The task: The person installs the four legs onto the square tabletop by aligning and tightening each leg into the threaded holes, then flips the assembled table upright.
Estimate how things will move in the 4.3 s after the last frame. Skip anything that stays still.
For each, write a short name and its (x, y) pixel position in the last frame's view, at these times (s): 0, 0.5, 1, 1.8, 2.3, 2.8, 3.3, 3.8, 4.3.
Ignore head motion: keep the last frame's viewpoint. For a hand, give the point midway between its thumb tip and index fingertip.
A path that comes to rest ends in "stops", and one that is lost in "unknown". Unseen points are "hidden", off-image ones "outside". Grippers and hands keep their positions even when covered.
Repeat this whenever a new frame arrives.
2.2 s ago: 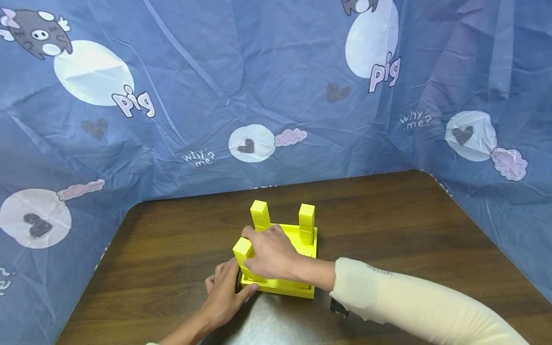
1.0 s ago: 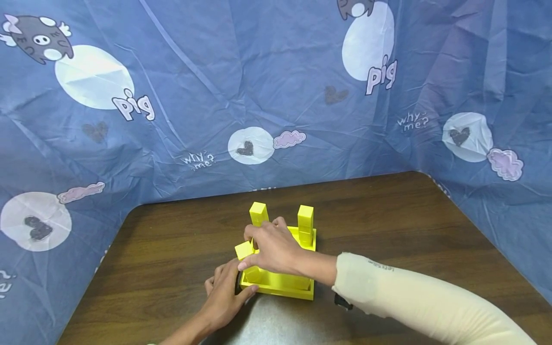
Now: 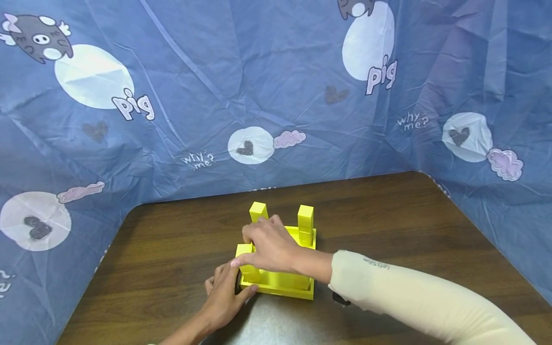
left hand: (250, 266) (252, 267) (251, 267) (251, 267) (251, 265) (251, 266) (252, 266) (248, 267) (237, 262)
right hand: (240, 253) (242, 255) (237, 252) (237, 256) (240, 253) (240, 255) (240, 254) (245, 242) (266, 233)

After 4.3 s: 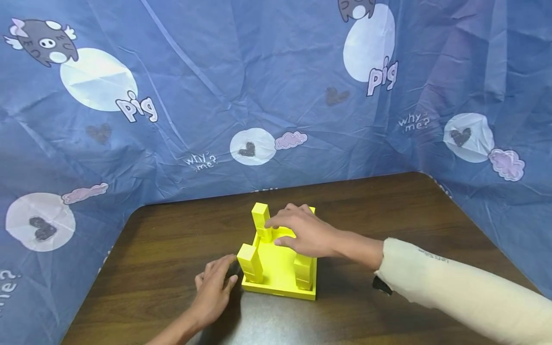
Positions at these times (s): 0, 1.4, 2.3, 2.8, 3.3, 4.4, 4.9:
yellow square table leg: (250, 264) (250, 264) (250, 264) (250, 264) (249, 258) (246, 235) (246, 226)
left hand: (239, 262) (243, 246) (249, 252) (249, 251) (246, 247) (237, 245) (228, 246)
right hand: (268, 233) (311, 254) (314, 264) (314, 265) (312, 262) (315, 255) (316, 250)

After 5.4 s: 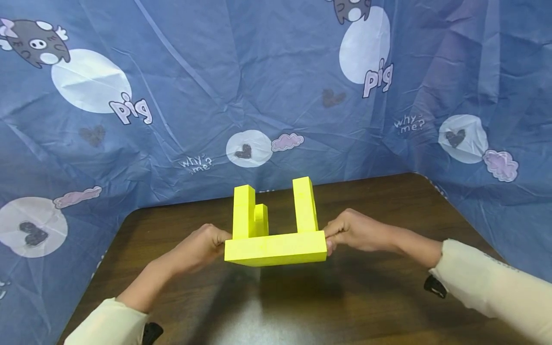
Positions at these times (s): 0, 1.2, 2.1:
yellow square tabletop with attached legs: (277, 249) (288, 248) (293, 246)
left hand: (233, 249) (248, 239) (253, 237)
right hand: (318, 245) (324, 235) (325, 233)

